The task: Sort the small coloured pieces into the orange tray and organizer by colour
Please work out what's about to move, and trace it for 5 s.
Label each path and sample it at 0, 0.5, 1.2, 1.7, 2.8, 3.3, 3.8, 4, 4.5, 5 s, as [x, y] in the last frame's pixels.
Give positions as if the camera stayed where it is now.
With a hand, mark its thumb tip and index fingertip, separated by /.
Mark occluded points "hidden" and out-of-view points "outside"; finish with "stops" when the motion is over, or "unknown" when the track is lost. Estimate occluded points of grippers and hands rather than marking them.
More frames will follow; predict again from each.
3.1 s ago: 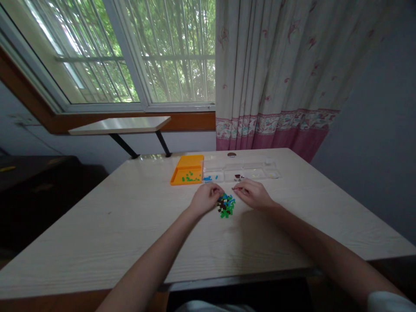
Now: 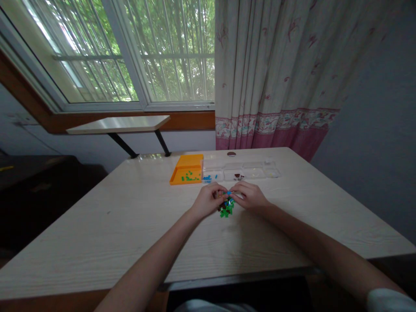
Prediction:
small blue piece: [229, 192] [228, 193] [212, 178] [207, 174] hidden hidden hidden hidden hidden hidden
small blue piece: hidden hidden hidden hidden hidden [229, 197] [219, 183] [212, 175] [213, 177] [207, 177]
left hand: [228, 196]/[227, 193] [227, 194]/[227, 192] [212, 181]/[212, 178] [206, 177]/[205, 175] [222, 193]/[224, 192] [228, 199]/[229, 197] [218, 187]/[218, 186] [210, 180]/[210, 178] [211, 181]/[211, 178] [205, 177]/[204, 178]

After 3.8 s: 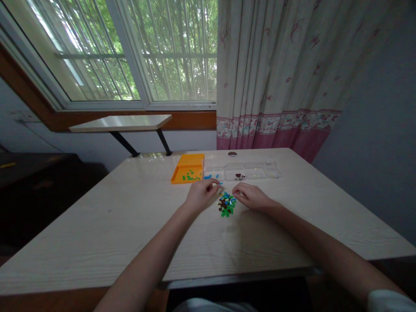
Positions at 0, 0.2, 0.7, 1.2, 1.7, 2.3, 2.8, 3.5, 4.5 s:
small blue piece: [220, 183] [214, 174] [215, 176] [208, 177] hidden hidden hidden hidden hidden
small green piece: hidden hidden hidden hidden hidden [231, 194] [222, 184] [210, 174] hidden
left hand: [219, 186]/[219, 185] [212, 179]/[211, 177] [213, 180]/[212, 177] [206, 177]/[205, 177] [217, 186]/[217, 186] [229, 197]/[229, 194] [221, 188]/[221, 186] [209, 178]/[208, 174] [224, 193]/[225, 192]
right hand: [236, 195]/[234, 195] [238, 197]/[232, 195] [238, 198]/[233, 197] [238, 198]/[235, 198] [236, 195]/[235, 195] [233, 196]/[232, 194] [236, 193]/[235, 193] [240, 203]/[236, 202] [236, 193]/[235, 193]

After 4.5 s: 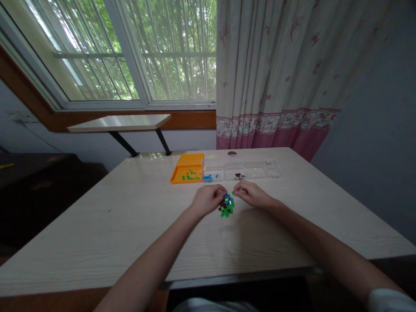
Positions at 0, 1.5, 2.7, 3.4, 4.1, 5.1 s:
small green piece: [233, 192] [210, 175] hidden hidden hidden hidden
small blue piece: hidden hidden hidden [229, 196] [230, 194] [220, 180]
left hand: [223, 193]/[224, 192] [208, 178]/[207, 174] [199, 178]/[200, 176] [227, 200]/[226, 197] [227, 197]/[227, 195] [218, 185]/[217, 181]
right hand: [236, 193]/[235, 193] [233, 203]/[230, 201] [234, 204]/[228, 202] [232, 199]/[231, 196] [232, 197]/[231, 193] [236, 200]/[229, 197]

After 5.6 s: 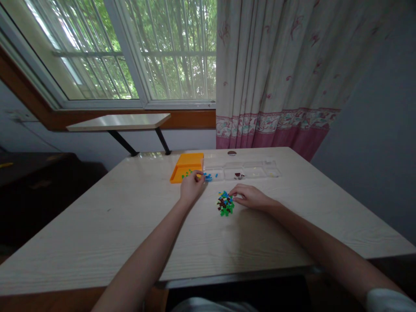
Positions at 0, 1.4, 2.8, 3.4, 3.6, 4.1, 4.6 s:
small green piece: hidden [230, 192] [217, 178] [218, 181] [217, 181] [187, 173] hidden
left hand: [204, 177]/[203, 176] [229, 198]/[228, 195] [215, 182]/[213, 179] [215, 184]/[215, 181] [216, 184]/[215, 180] [186, 173]/[184, 172] [210, 184]/[211, 183]

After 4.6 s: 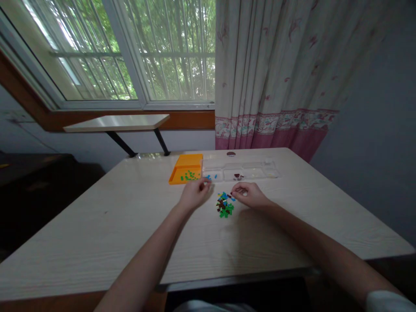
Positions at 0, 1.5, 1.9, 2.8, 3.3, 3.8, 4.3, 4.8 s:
small brown piece: [232, 193] [243, 176] [243, 174] hidden hidden hidden hidden hidden
left hand: [209, 185]/[210, 184] [212, 190]/[215, 189] [216, 196]/[221, 195] [217, 196]/[220, 196] [219, 198]/[223, 196] [220, 193]/[222, 194] [224, 190]/[224, 194] [224, 191]/[225, 194]
right hand: [233, 194]/[232, 195] [248, 178]/[245, 177] [249, 177]/[246, 175] [241, 182]/[238, 181] [233, 196]/[229, 196] stops

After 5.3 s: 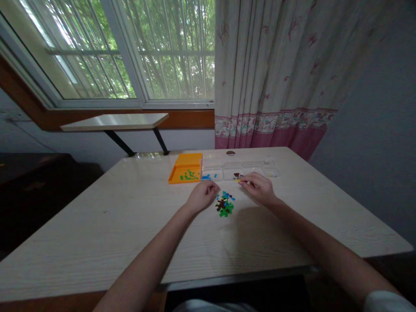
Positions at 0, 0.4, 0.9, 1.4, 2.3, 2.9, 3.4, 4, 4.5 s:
small yellow piece: [240, 181] [242, 176] [256, 166] [271, 172] stops
small blue piece: hidden hidden hidden hidden [226, 192] [227, 191] [217, 180] [214, 175] [209, 176]
left hand: [217, 189]/[219, 191] [214, 194]/[219, 194] [215, 196]/[220, 194] [215, 196]/[219, 196] [225, 191]/[225, 194] [226, 193]/[226, 191] [217, 184]/[217, 183] [210, 179]/[210, 177] [207, 175]/[207, 175]
right hand: [241, 183]/[239, 182] [247, 178]/[245, 177] [260, 170]/[258, 168] [278, 167]/[277, 166] [229, 194]/[228, 192] [229, 193]/[229, 192] [233, 192]/[230, 191] [235, 197]/[230, 197] [234, 197]/[231, 196]

